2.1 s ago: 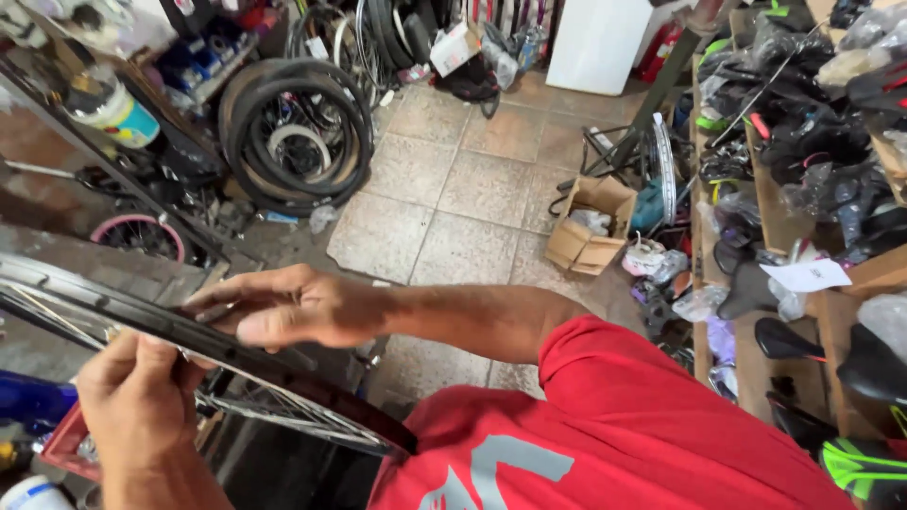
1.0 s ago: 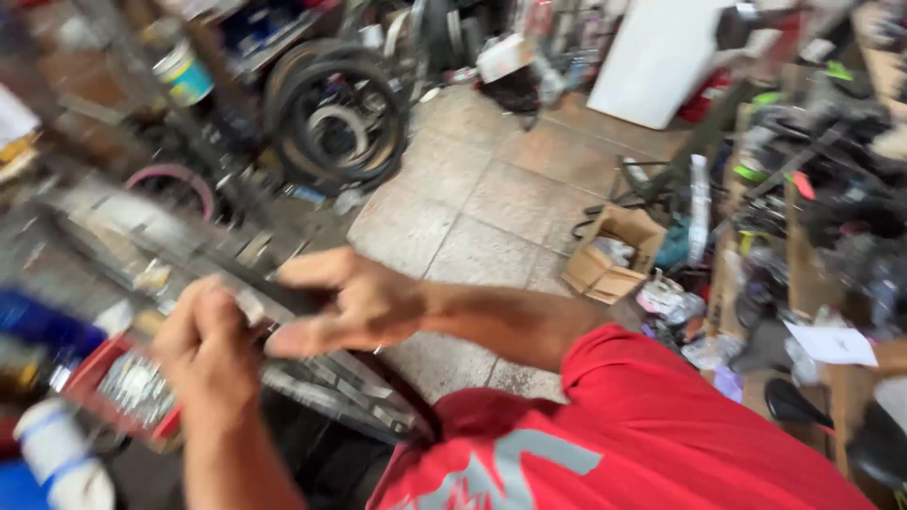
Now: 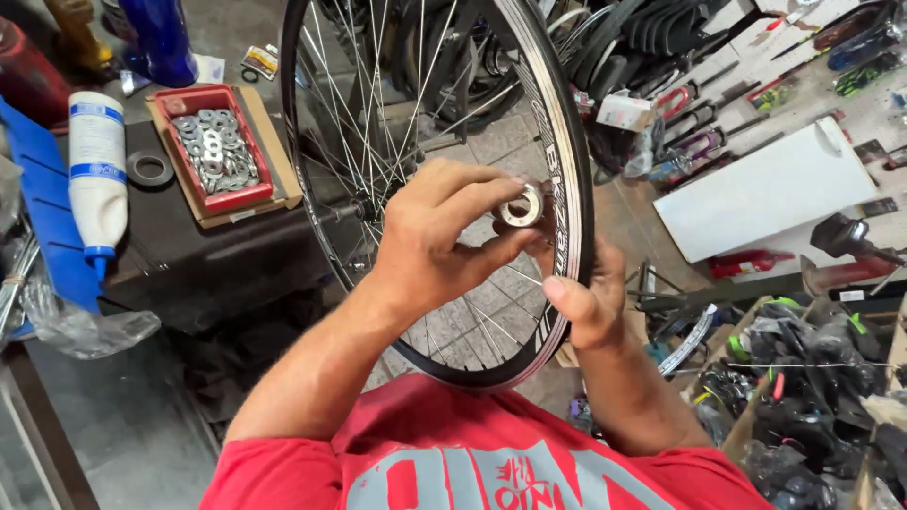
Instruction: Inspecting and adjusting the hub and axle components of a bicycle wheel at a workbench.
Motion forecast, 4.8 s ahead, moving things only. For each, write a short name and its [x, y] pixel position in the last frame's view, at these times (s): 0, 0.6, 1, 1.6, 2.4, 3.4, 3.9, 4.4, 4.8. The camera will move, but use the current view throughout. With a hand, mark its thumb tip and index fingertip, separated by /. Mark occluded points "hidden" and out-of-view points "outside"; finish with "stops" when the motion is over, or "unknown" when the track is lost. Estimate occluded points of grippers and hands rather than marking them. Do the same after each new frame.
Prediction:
black-rimmed bicycle wheel: [418, 177] [441, 163] [498, 155] [498, 159] [523, 159] [431, 176] [428, 171] [487, 156] [516, 160]
round silver spoke wrench: [519, 207] [529, 193] [496, 200] [489, 201] [475, 191] [505, 197] [526, 194] [480, 184] [483, 185]
left hand: [536, 226]/[520, 184] [540, 229]/[531, 182] [499, 217]/[496, 179] [491, 184]/[465, 205] [474, 193]/[469, 172] [515, 213]/[496, 146] [536, 217]/[532, 173] [477, 175]/[475, 151] [480, 191]/[479, 166]
right hand: [548, 280]/[538, 205] [542, 280]/[544, 194] [534, 289]/[550, 174] [546, 232]/[536, 180] [597, 217]/[552, 236] [521, 261]/[528, 169] [527, 277]/[534, 199] [531, 278]/[557, 187] [529, 280]/[556, 195]

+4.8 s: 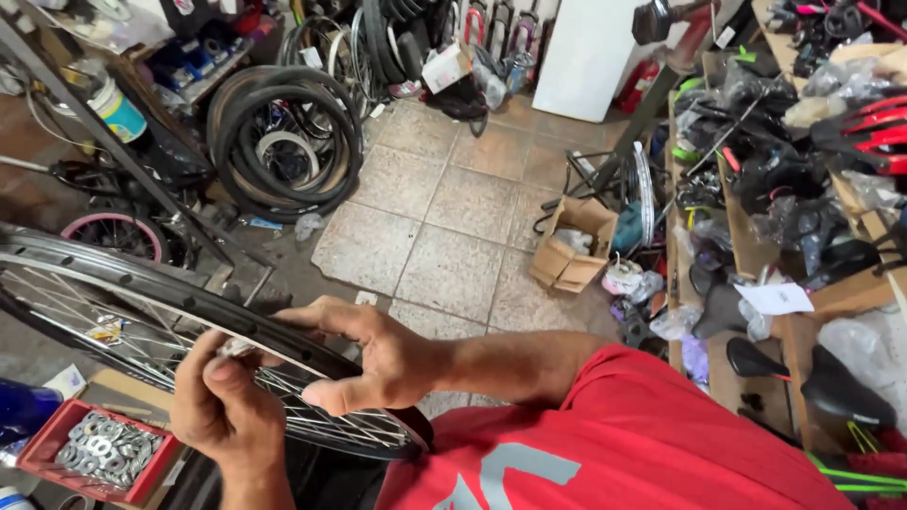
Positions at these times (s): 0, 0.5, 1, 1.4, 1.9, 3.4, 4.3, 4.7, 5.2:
black-rimmed bicycle wheel: [198, 340] [181, 382] [180, 375] [186, 375] [220, 346] [222, 370] [199, 364] [188, 380] [181, 362]
round silver spoke wrench: [235, 347] [260, 349] [236, 356] [245, 337] [245, 345] [247, 355] [268, 390] [270, 374] [285, 360]
left hand: [225, 364]/[227, 331] [287, 347]/[246, 321] [278, 364]/[214, 348] [283, 342]/[223, 320] [255, 350]/[234, 329] [237, 347]/[240, 367] [291, 393]/[242, 366] [299, 374]/[248, 369] [305, 358]/[277, 353]
right hand: [313, 394]/[273, 317] [200, 355]/[146, 298] [320, 366]/[271, 301] [335, 375]/[291, 316] [324, 400]/[252, 313] [200, 370]/[154, 284] [352, 408]/[296, 355] [346, 404]/[297, 337] [367, 392]/[314, 323]

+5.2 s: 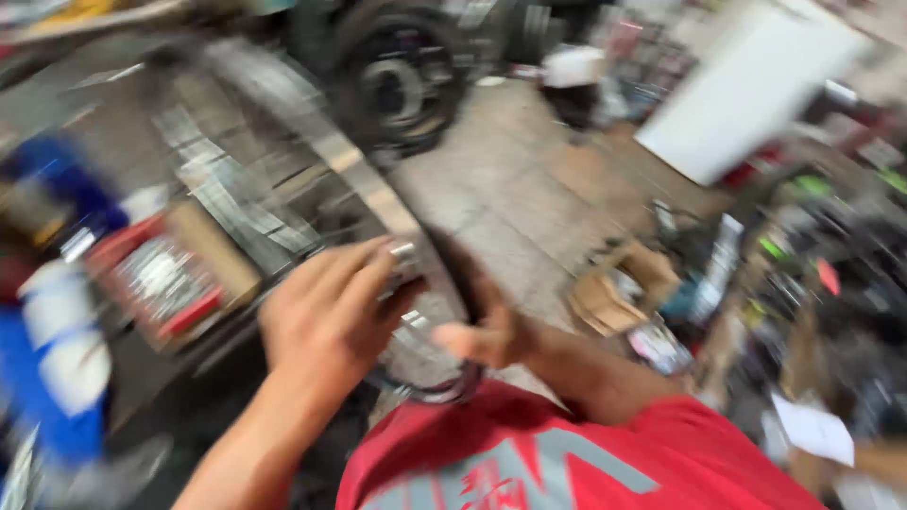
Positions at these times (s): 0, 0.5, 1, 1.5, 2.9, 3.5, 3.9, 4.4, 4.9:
black-rimmed bicycle wheel: [305, 220] [386, 237] [382, 224] [374, 216] [306, 223] [303, 198] [373, 205] [376, 212] [362, 216]
round silver spoke wrench: [402, 264] [358, 261] [393, 280] [393, 268] [384, 256] [398, 245] [388, 246] [403, 261] [396, 279]
left hand: [417, 271]/[402, 253] [360, 264]/[347, 263] [408, 286]/[388, 259] [385, 254]/[388, 251] [408, 271]/[376, 242] [420, 259]/[400, 231] [388, 265]/[385, 236] [403, 252]/[393, 260] [395, 254]/[389, 284]
right hand: [445, 329]/[427, 243] [440, 335]/[430, 245] [449, 327]/[448, 255] [450, 321]/[456, 258] [439, 309]/[428, 231] [443, 307]/[429, 230] [443, 316]/[432, 214] [443, 307]/[441, 226] [457, 328]/[460, 258]

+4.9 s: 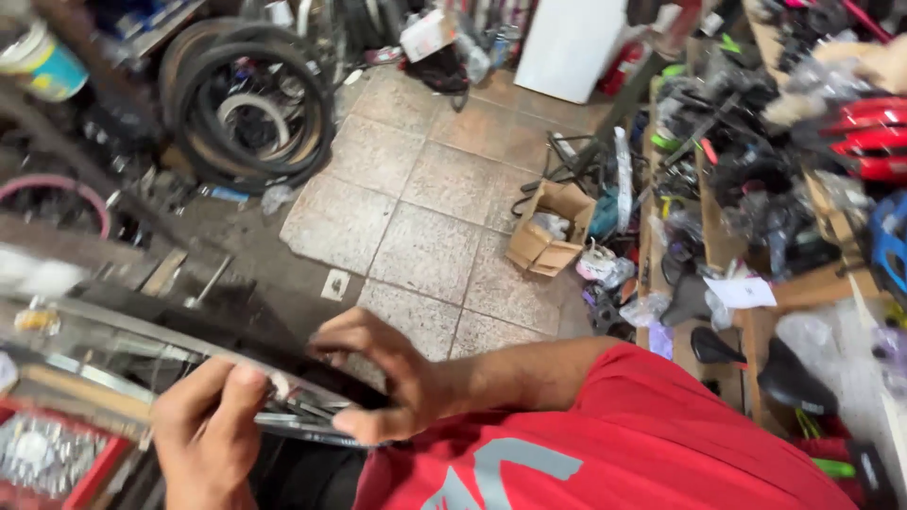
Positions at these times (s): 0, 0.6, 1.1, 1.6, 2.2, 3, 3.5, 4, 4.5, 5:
black-rimmed bicycle wheel: [177, 361] [157, 382] [133, 396] [98, 431] [163, 383] [100, 449] [115, 445] [89, 427] [110, 405] [145, 397]
round silver spoke wrench: [272, 382] [191, 398] [199, 337] [152, 396] [194, 377] [194, 372] [178, 399] [167, 391] [211, 360] [195, 387]
left hand: [256, 362]/[269, 389] [238, 388]/[157, 381] [232, 336]/[157, 324] [172, 396]/[144, 375] [159, 367]/[194, 347] [167, 384]/[217, 371] [227, 394]/[136, 375] [200, 390]/[122, 380] [241, 365]/[185, 349] [206, 397]/[182, 376]
right hand: [344, 415]/[318, 342] [353, 432]/[299, 361] [332, 409]/[265, 320] [238, 416]/[164, 307] [280, 328]/[248, 303] [226, 369]/[214, 390] [165, 381]/[132, 301] [243, 413]/[194, 335] [283, 397]/[233, 330] [270, 442]/[201, 354]

